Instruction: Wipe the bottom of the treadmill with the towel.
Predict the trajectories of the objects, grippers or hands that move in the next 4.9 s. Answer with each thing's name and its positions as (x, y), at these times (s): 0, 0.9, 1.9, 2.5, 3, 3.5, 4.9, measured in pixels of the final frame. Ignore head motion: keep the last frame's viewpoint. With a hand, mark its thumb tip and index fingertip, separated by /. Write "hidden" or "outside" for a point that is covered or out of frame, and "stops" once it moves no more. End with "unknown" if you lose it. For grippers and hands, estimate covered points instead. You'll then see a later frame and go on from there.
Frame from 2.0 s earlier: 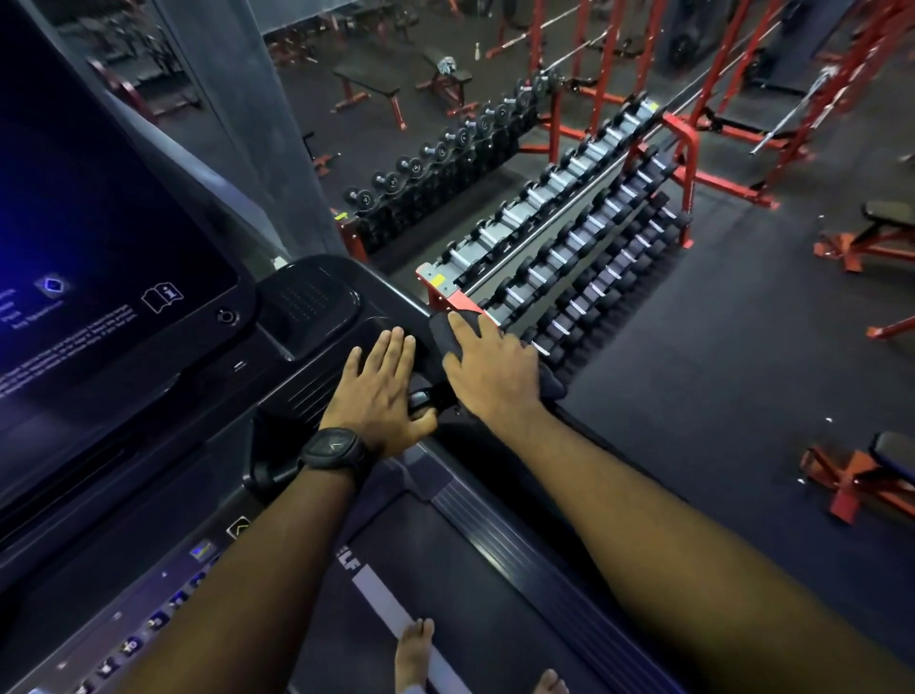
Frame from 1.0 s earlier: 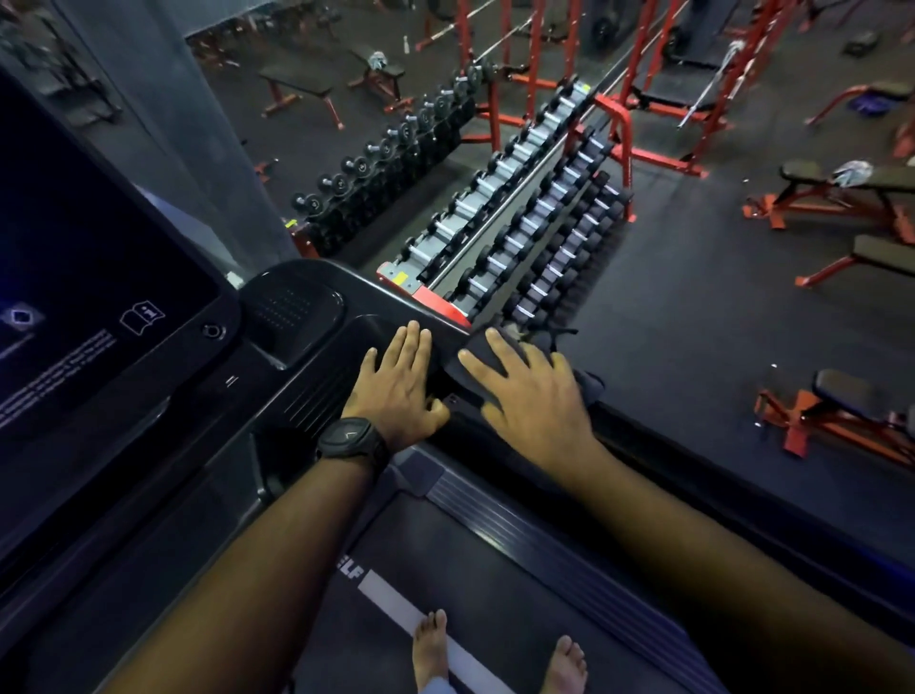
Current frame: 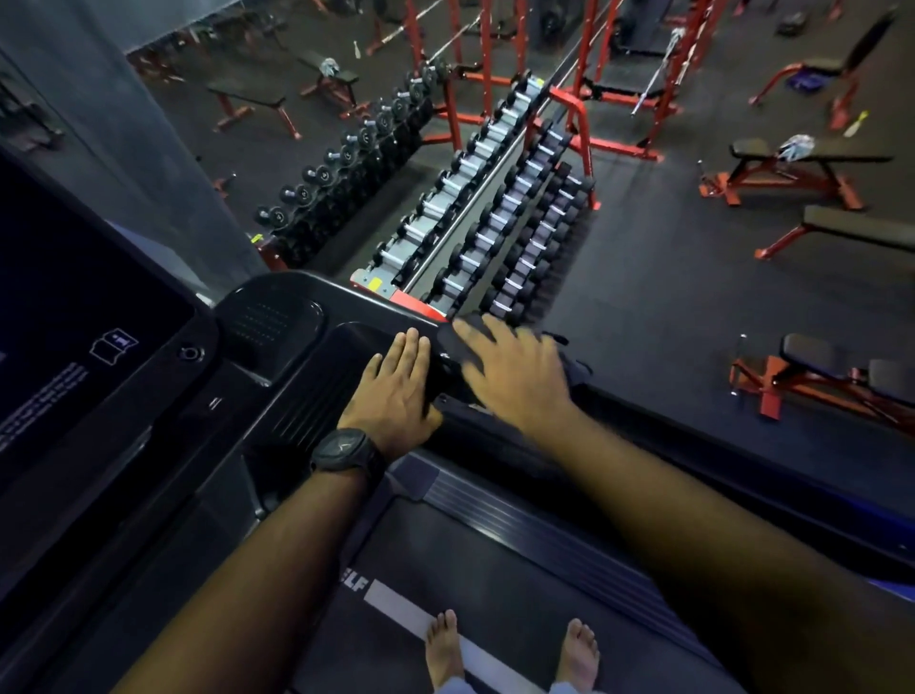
dark grey towel: (510, 358) (524, 368) (567, 386) (607, 410) (619, 413) (585, 400) (680, 438)
left hand: (435, 403)/(421, 336) (445, 409)/(444, 337) (456, 429)/(471, 350) (461, 435)/(481, 355) (469, 440)/(492, 359) (470, 444)/(499, 364) (502, 456)/(530, 376)
right hand: (465, 351)/(464, 309) (482, 361)/(495, 316) (519, 362)/(545, 335) (559, 384)/(588, 360) (584, 396)/(612, 365) (531, 400)/(554, 363) (631, 412)/(667, 389)

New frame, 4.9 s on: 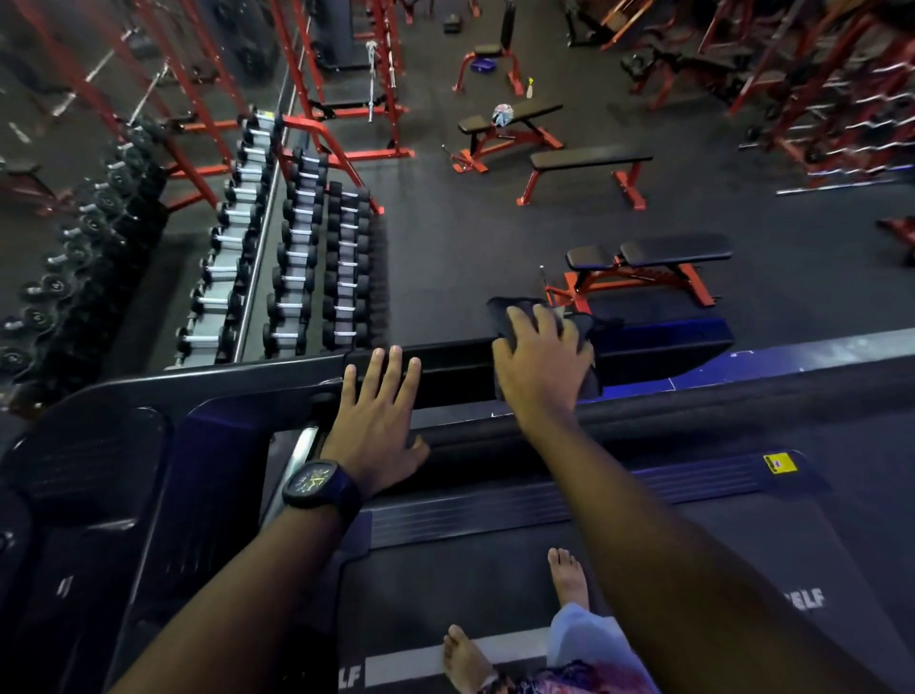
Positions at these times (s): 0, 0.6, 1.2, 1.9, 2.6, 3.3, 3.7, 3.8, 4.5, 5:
dark grey towel: (545, 341) (569, 340) (597, 343) (572, 337) (623, 338) (664, 342) (562, 345) (607, 339) (675, 339) (687, 337)
left hand: (424, 438)/(411, 356) (455, 435)/(439, 352) (474, 431)/(457, 347) (496, 425)/(481, 343) (510, 428)/(499, 345) (522, 427)/(513, 344) (525, 423)/(516, 344) (523, 425)/(514, 347) (524, 427)/(522, 348) (550, 419)/(550, 342)
right hand: (502, 342)/(517, 311) (527, 337)/(541, 307) (551, 330)/(563, 305) (540, 339)/(543, 317) (588, 333)/(593, 304) (599, 333)/(609, 306) (539, 364)/(543, 325) (568, 338)/(575, 304) (607, 336)/(615, 307) (641, 326)/(648, 301)

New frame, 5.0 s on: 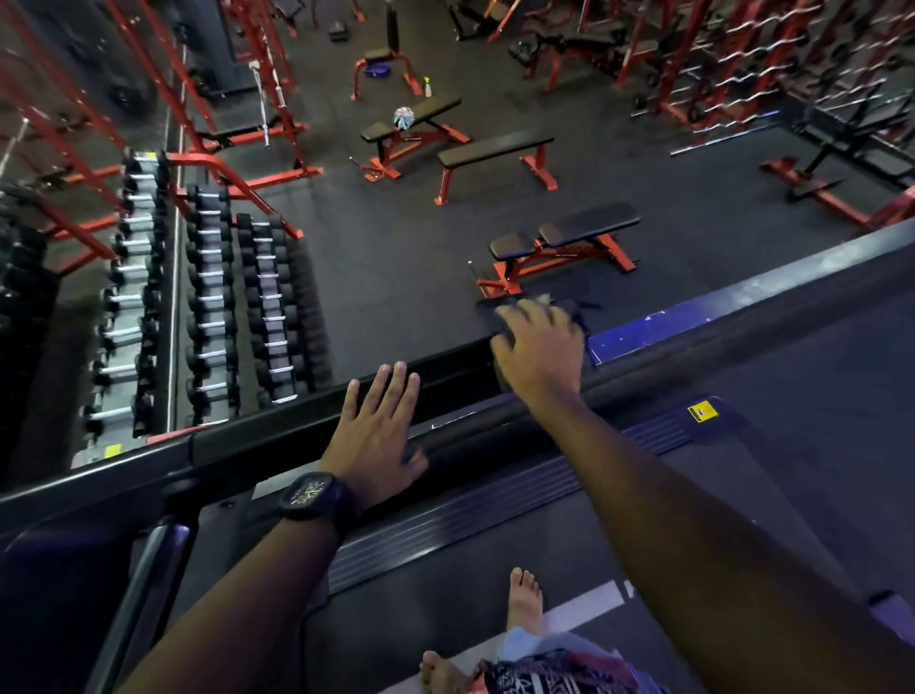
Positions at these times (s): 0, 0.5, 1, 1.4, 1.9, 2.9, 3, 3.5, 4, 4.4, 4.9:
dark grey towel: (543, 338) (492, 344) (542, 326) (518, 330) (571, 321) (524, 375) (521, 377) (497, 385) (493, 389) (521, 378) (493, 388)
left hand: (424, 450)/(411, 372) (433, 448)/(423, 369) (445, 440)/(437, 364) (455, 433)/(453, 357) (464, 425)/(475, 349) (442, 423)/(474, 355) (442, 422)/(472, 357) (433, 426)/(467, 360) (424, 434)/(462, 365) stops
right hand: (498, 337)/(503, 308) (471, 354)/(471, 327) (495, 328)/(504, 315) (481, 352)/(484, 324) (530, 336)/(552, 301) (528, 360)/(571, 372) (524, 362)/(563, 377) (508, 373)/(548, 381) (498, 374)/(540, 383) (520, 366)/(565, 369) (498, 372)/(543, 375)

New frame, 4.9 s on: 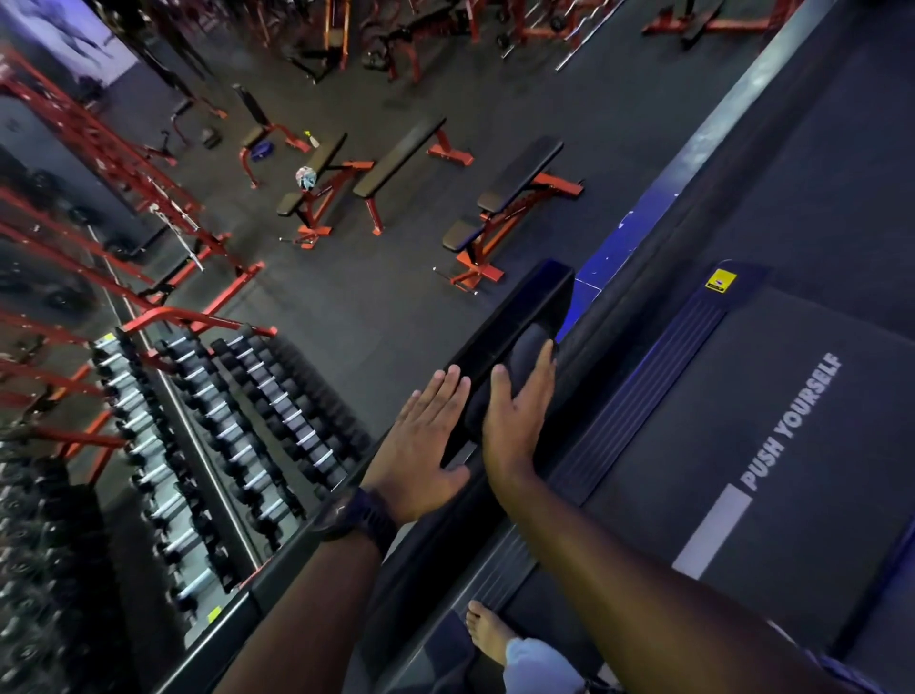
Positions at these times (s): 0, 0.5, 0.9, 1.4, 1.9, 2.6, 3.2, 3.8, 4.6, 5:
dark grey towel: (510, 375) (514, 380) (484, 397) (502, 390) (465, 418) (467, 423) (440, 453) (413, 483) (388, 526) (350, 566)
left hand: (462, 460)/(465, 374) (457, 467)/(461, 379) (444, 480)/(446, 390) (436, 490)/(440, 400) (430, 491)/(428, 410) (417, 483)/(405, 428) (401, 507)/(385, 453) (372, 539)/(360, 482) (352, 558)/(335, 499) (325, 591)/(307, 529)
right hand: (506, 357)/(551, 335) (509, 367)/(552, 350) (475, 382)/(523, 356) (492, 382)/(536, 366) (463, 404)/(513, 374) (462, 410)/(507, 392) (431, 444)/(477, 418) (413, 468)/(462, 441) (370, 520)/(423, 498) (340, 558)/(396, 519)

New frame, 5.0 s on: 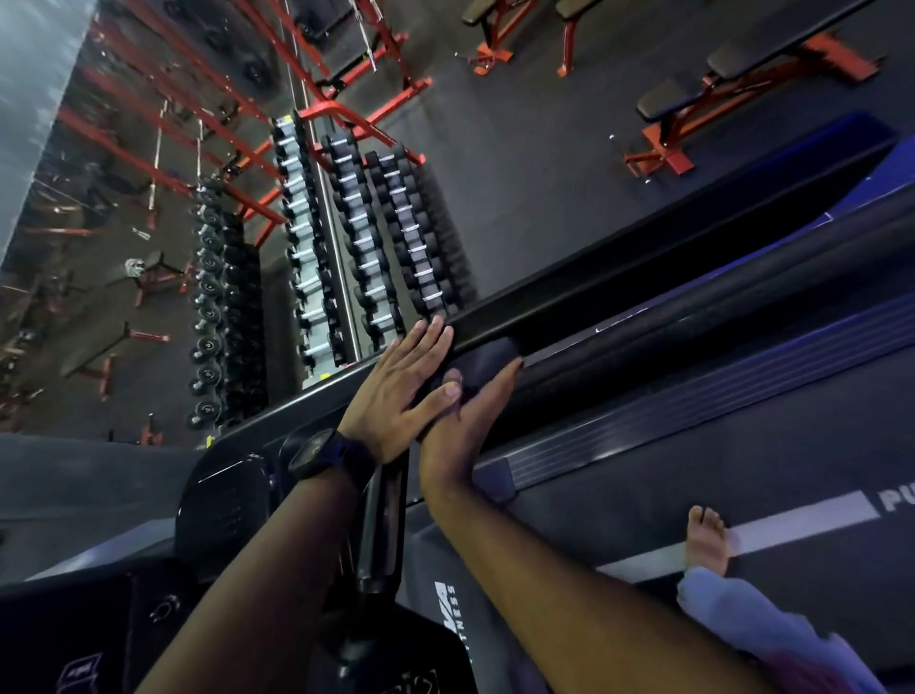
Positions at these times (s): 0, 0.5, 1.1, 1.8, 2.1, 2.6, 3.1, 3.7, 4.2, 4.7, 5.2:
dark grey towel: (472, 375) (473, 383) (414, 398) (296, 382) (277, 385) (270, 398) (279, 396) (290, 393) (326, 383) (321, 377) (355, 365)
left hand: (455, 381)/(448, 326) (433, 394)/(426, 343) (366, 416)/(354, 380) (300, 422)/(251, 424) (278, 425)/(224, 437) (268, 410)/(219, 429) (273, 411)/(220, 428) (290, 394)/(237, 417) (308, 392)/(252, 416) (313, 387)/(256, 416) (322, 383)/(263, 411)
right hand: (468, 363)/(523, 356) (467, 358)/(515, 362) (409, 400)/(441, 345) (267, 383)/(245, 348) (248, 389)/(231, 373) (244, 409)/(230, 401) (261, 403)/(241, 405) (262, 399)/(243, 398) (298, 387)/(279, 392) (301, 381)/(281, 384) (322, 372)/(304, 377)

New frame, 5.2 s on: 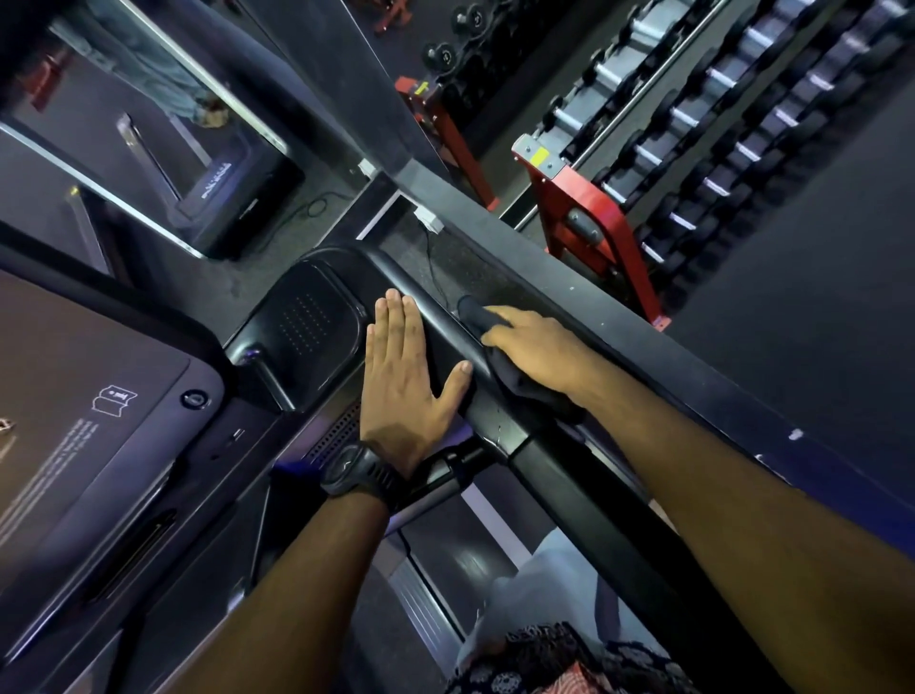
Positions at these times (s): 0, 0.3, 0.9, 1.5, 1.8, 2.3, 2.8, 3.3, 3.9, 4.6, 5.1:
dark grey towel: (515, 358) (519, 366) (523, 370) (530, 381) (528, 389) (554, 419) (587, 439) (592, 467) (649, 517) (677, 552) (748, 607)
left hand: (465, 356)/(404, 298) (467, 356)/(408, 301) (471, 364)/(413, 305) (499, 395)/(440, 332) (515, 407)/(450, 344) (534, 427)/(466, 359) (557, 447)/(485, 378) (582, 476)/(504, 399) (631, 519)/(541, 433) (652, 554)/(565, 460) (719, 620)/(613, 508)
right hand: (481, 332)/(470, 299) (491, 335)/(477, 315) (493, 343)/(482, 317) (504, 359)/(495, 321) (513, 371)/(501, 328) (536, 408)/(523, 352) (572, 424)/(557, 368) (587, 462)/(565, 393) (633, 507)/(609, 434) (676, 542)/(650, 464) (730, 593)/(696, 513)

